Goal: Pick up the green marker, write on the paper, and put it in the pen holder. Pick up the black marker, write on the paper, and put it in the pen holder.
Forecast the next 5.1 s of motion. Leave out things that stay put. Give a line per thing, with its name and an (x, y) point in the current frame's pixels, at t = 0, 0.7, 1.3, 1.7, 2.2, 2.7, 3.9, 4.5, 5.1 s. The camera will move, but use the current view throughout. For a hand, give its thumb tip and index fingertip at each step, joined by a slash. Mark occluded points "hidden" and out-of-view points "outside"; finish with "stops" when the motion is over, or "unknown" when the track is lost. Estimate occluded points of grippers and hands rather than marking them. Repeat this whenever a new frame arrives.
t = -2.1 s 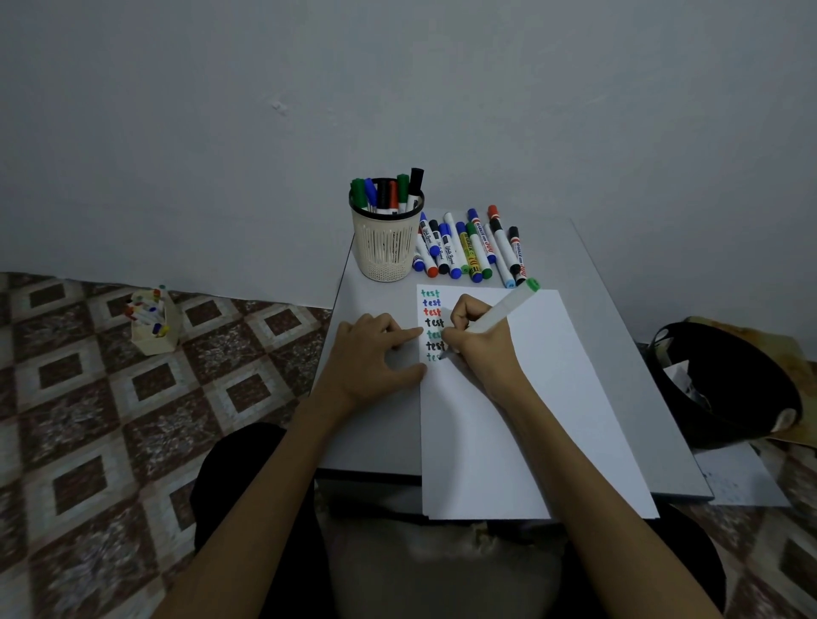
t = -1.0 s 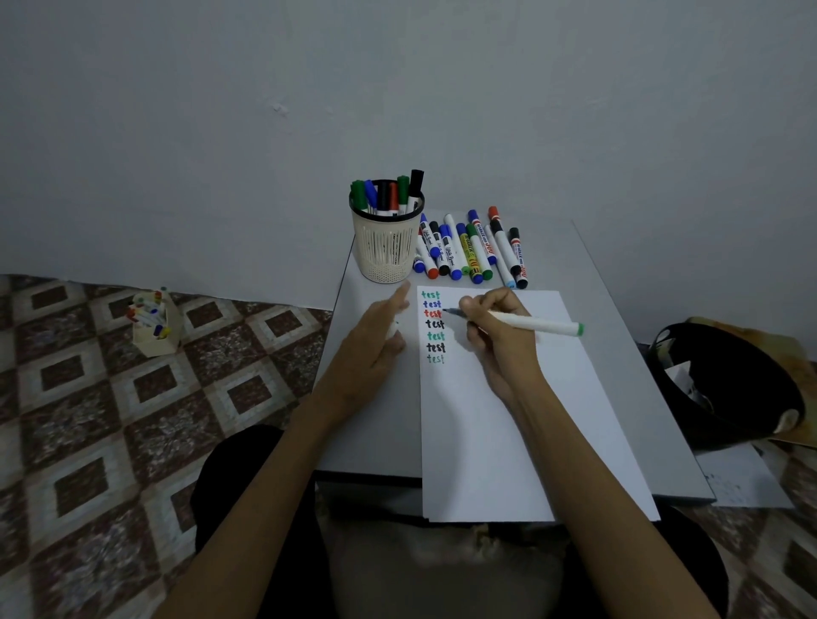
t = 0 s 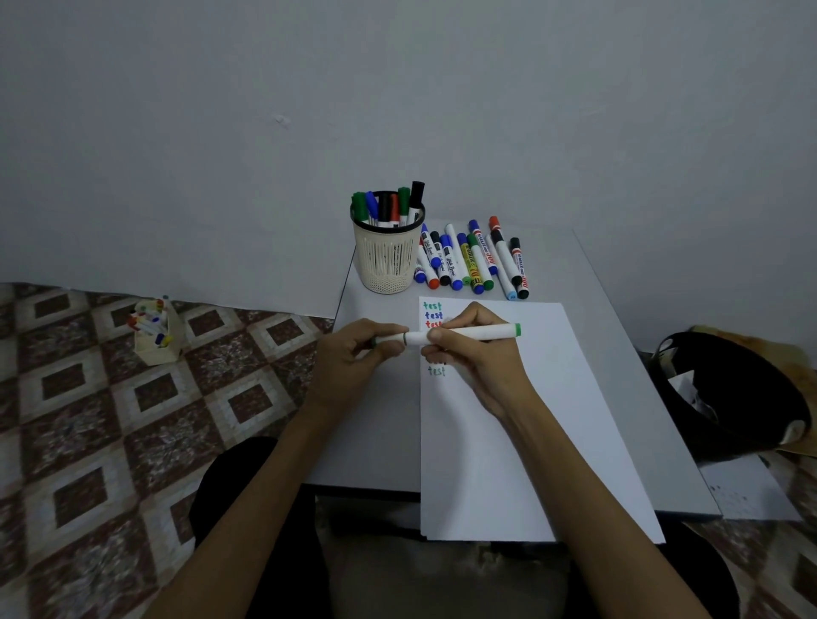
white marker with green ends: (453, 334) (437, 326) (434, 272) (432, 155) (419, 196) stops
black marker with red-printed label: (518, 262) (518, 262) (518, 262) (518, 262) (519, 262) (520, 261) (446, 321) (446, 318) (501, 310)
left hand: (398, 342)/(402, 324) (401, 335)/(402, 324) (402, 335)/(386, 298) (422, 369)/(422, 339) (423, 367)/(423, 341) (423, 368)/(421, 341) (414, 343)/(419, 345) (416, 339)/(423, 332) (431, 371)/(425, 334)
right hand: (432, 333)/(442, 329) (471, 309)/(461, 309) (422, 273)/(419, 258) (438, 145)/(446, 142) (464, 196)/(469, 196) (526, 276)/(532, 284) (421, 334)/(419, 329) (423, 330)/(418, 327) (466, 302)/(462, 295)

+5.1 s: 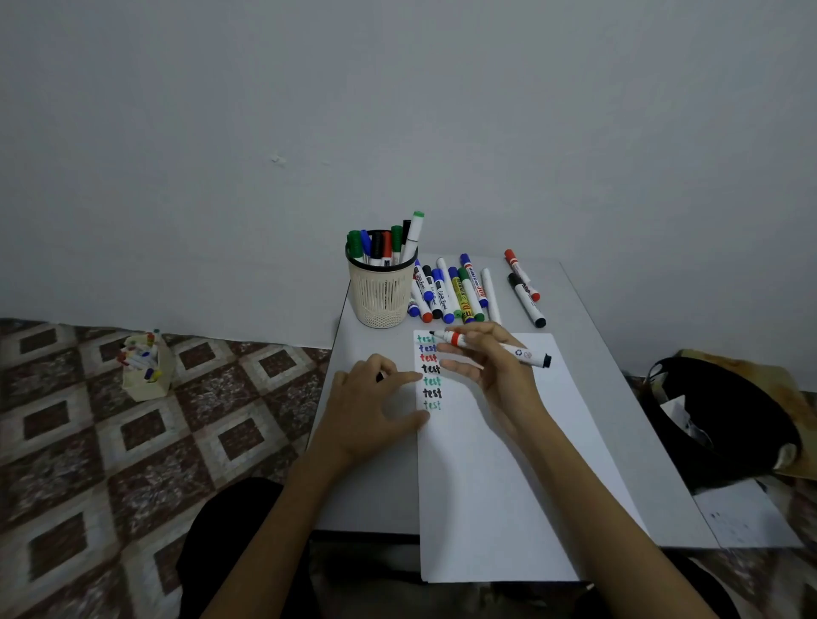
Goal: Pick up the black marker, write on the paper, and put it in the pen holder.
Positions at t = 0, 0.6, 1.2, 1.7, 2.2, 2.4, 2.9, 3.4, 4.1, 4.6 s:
black marker with red-printed label: (495, 348) (481, 373) (474, 378) (474, 376) (478, 376) (483, 374) (485, 372) (492, 367) (474, 377) (469, 384)
left hand: (427, 407)/(421, 369) (432, 419)/(423, 371) (428, 429)/(418, 373) (429, 431)/(419, 374) (429, 431)/(419, 375) (429, 431)/(419, 374) (429, 431)/(419, 374) (406, 406)/(419, 371) (394, 388)/(400, 365) (410, 392)/(418, 364)
right hand: (460, 338)/(457, 331) (431, 382)/(449, 383) (423, 391)/(440, 388) (427, 391)/(444, 390) (430, 391)/(449, 390) (436, 387)/(452, 386) (439, 387)/(455, 386) (439, 381)/(460, 384) (453, 371)/(456, 367) (458, 378)/(464, 376)

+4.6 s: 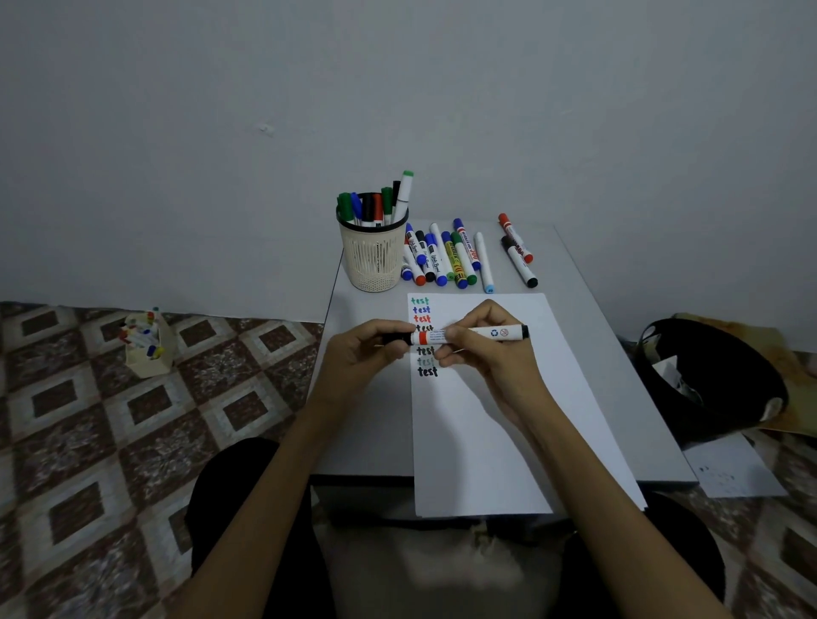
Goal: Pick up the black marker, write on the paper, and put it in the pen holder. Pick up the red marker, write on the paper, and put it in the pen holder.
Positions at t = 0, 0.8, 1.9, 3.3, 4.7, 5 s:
black marker with red-printed label: (460, 336) (429, 343) (378, 207) stops
red marker: (516, 237) (516, 237) (516, 237) (443, 330) (489, 343) (486, 338)
left hand: (403, 347)/(410, 320) (390, 328)/(397, 316) (410, 364)/(413, 332) (414, 349)/(408, 310) (426, 385)/(418, 345) (425, 389)/(417, 344)
right hand: (448, 332)/(455, 329) (432, 316)/(433, 320) (452, 185)/(446, 175) (494, 296)/(487, 291) (452, 331)/(453, 325) (427, 338)/(451, 343)

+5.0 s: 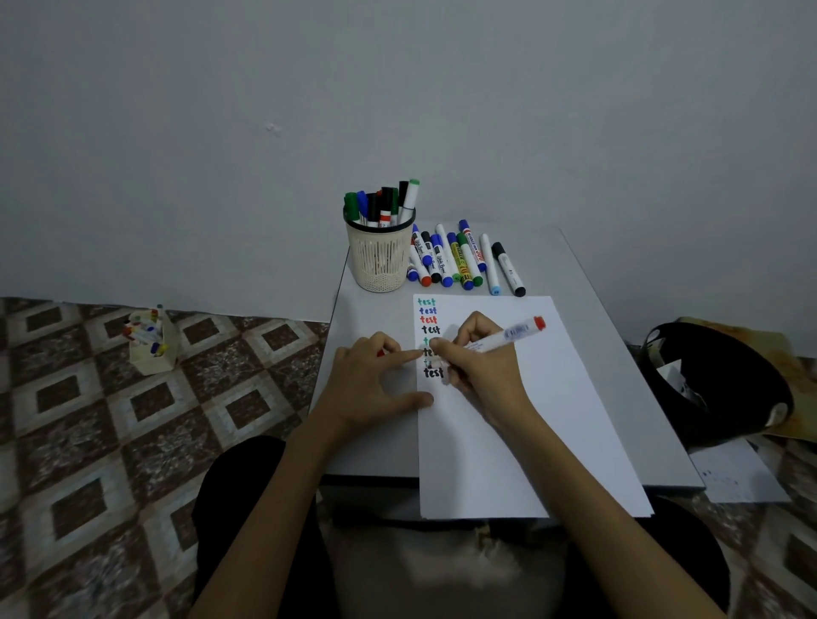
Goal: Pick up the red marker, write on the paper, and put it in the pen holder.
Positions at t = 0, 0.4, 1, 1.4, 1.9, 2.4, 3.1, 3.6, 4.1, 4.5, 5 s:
red marker: (493, 341) (485, 344) (478, 347) (483, 345) (488, 344) (495, 341) (490, 335) (456, 347) (438, 350) (430, 375) (426, 147)
left hand: (431, 391)/(423, 345) (432, 392)/(420, 346) (433, 393)/(420, 349) (433, 392)/(421, 347) (433, 392)/(421, 347) (432, 392)/(420, 345) (403, 367)/(398, 329) (400, 359)/(405, 340) (394, 353)/(393, 336) (387, 340)/(391, 337) (409, 368)/(414, 330)
right hand: (434, 340)/(458, 345) (431, 356)/(448, 356) (427, 360)/(448, 359) (434, 359)/(451, 360) (436, 356)/(452, 359) (443, 350)/(457, 355) (460, 329)/(457, 322) (451, 339)/(452, 339) (428, 339)/(435, 343) (410, 354)/(415, 355) (430, 141)/(440, 132)

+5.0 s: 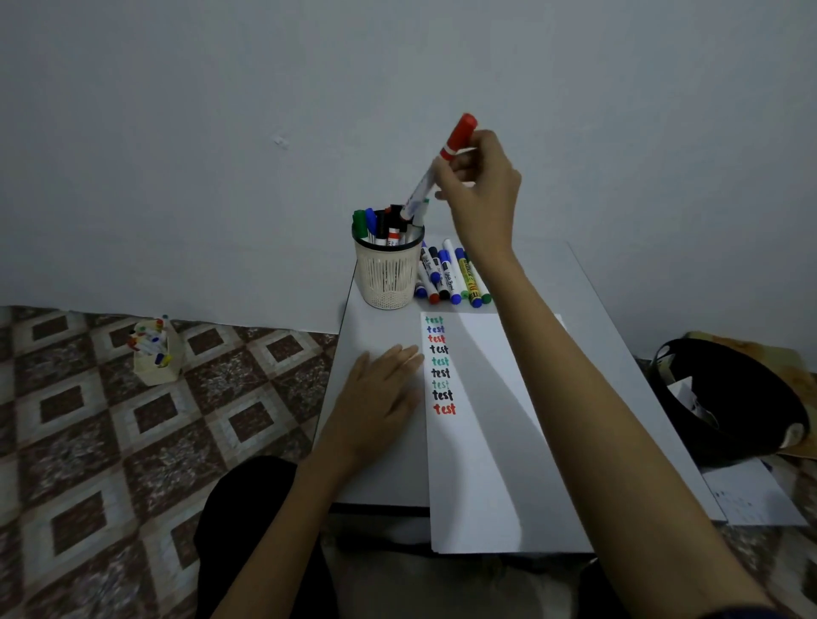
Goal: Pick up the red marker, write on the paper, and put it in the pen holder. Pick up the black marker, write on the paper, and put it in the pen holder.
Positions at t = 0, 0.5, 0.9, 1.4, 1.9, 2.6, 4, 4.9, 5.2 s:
red marker: (438, 167) (416, 229) stops
black marker with white barrel: (522, 281) (525, 273) (527, 266) (440, 351) (444, 346) (498, 389) (491, 395) (499, 390) (499, 387)
left hand: (417, 390)/(423, 350) (423, 393)/(430, 359) (425, 393)/(427, 357) (413, 374)/(424, 371) (414, 372)/(427, 367) (424, 397)/(426, 373) (425, 396)/(424, 372) (428, 397)/(426, 374) (404, 386)/(424, 368)
right hand: (441, 161)/(452, 152) (502, 245)/(501, 239) (529, 263)/(534, 267) (417, 356)/(424, 346) (417, 356)/(421, 349) (447, 382)/(468, 386) (445, 394)/(465, 398) (461, 389)/(477, 394) (455, 392)/(473, 395)

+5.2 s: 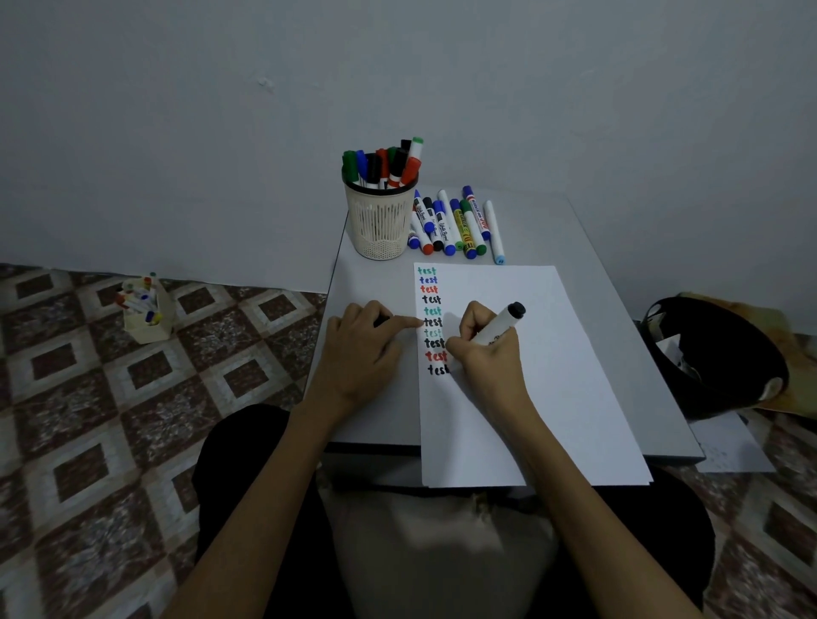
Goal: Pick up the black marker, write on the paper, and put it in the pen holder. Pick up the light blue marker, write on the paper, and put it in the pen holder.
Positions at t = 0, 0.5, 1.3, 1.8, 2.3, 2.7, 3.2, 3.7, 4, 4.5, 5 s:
black marker with white barrel: (492, 332) (487, 309) (445, 313) (429, 323) (419, 319) (442, 141) (388, 170) stops
white marker with light blue end: (494, 232) (494, 232) (494, 232) (494, 232) (494, 232) (494, 232) (494, 232) (500, 226) (534, 214) (449, 299) (495, 289)
left hand: (396, 333)/(416, 316) (398, 324)/(397, 298) (396, 327)/(402, 305) (388, 325)/(395, 307) (396, 320)/(399, 301) (408, 335)/(409, 296) (416, 343)/(416, 309) (419, 344)/(417, 309) (418, 340)/(412, 299) (416, 332)/(424, 325) (414, 329)/(417, 312)
right hand: (447, 339)/(465, 342) (469, 307)/(464, 294) (457, 308)/(455, 301) (421, 329)/(420, 313) (411, 322)/(410, 307) (437, 136)/(466, 80) (400, 167)/(403, 170) (507, 243)/(512, 245) (561, 201)/(560, 213) (421, 310)/(417, 306) (454, 286)/(458, 288)

